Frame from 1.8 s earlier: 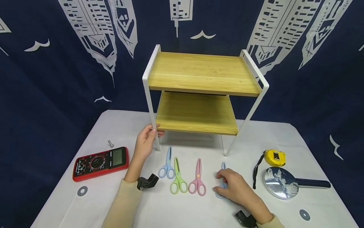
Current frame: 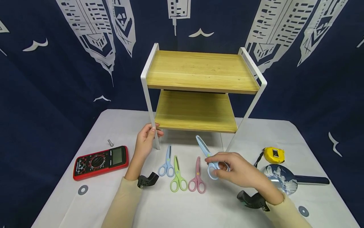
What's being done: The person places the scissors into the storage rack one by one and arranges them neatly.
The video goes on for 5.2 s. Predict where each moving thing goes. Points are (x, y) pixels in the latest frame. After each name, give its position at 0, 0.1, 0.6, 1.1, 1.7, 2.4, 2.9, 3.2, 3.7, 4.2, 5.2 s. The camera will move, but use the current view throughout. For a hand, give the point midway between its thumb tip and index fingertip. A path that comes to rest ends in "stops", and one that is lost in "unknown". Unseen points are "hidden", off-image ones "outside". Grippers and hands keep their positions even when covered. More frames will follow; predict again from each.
light blue scissors: (209, 157) (209, 149) (193, 67) (168, 62) (161, 67) stops
pink scissors: (198, 177) (198, 177) (198, 177) (198, 177) (198, 177) (198, 177) (198, 177) (198, 177) (199, 176) (206, 176) (206, 176)
right hand: (213, 168) (212, 160) (193, 84) (167, 69) (162, 70) (191, 122) (203, 165) (202, 178) (204, 180) (207, 178) (207, 179)

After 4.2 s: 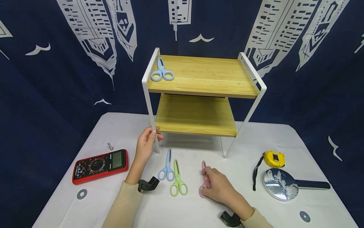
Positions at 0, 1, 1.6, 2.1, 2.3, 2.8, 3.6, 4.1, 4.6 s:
pink scissors: (206, 180) (206, 179) (193, 127) (193, 66) (188, 68) (181, 73) stops
right hand: (207, 182) (208, 183) (199, 138) (190, 71) (186, 71) (179, 77) (196, 100) (182, 166) (178, 186)

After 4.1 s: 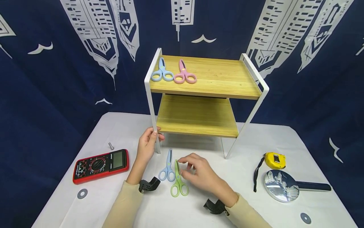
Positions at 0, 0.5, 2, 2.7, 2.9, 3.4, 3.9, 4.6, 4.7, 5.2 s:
green scissors: (179, 180) (178, 179) (189, 176) (203, 104) (208, 76) (211, 70) (206, 74) stops
right hand: (183, 167) (179, 186) (191, 184) (205, 119) (209, 89) (211, 73) (210, 73) (217, 65) (217, 76) (176, 154)

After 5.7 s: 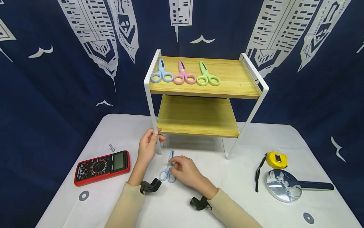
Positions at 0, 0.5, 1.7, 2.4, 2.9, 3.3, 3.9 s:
light blue scissors: (168, 168) (170, 168) (180, 171) (185, 167) (220, 98) (233, 71) (229, 75)
right hand: (174, 166) (170, 174) (183, 177) (187, 174) (218, 109) (233, 70) (231, 75)

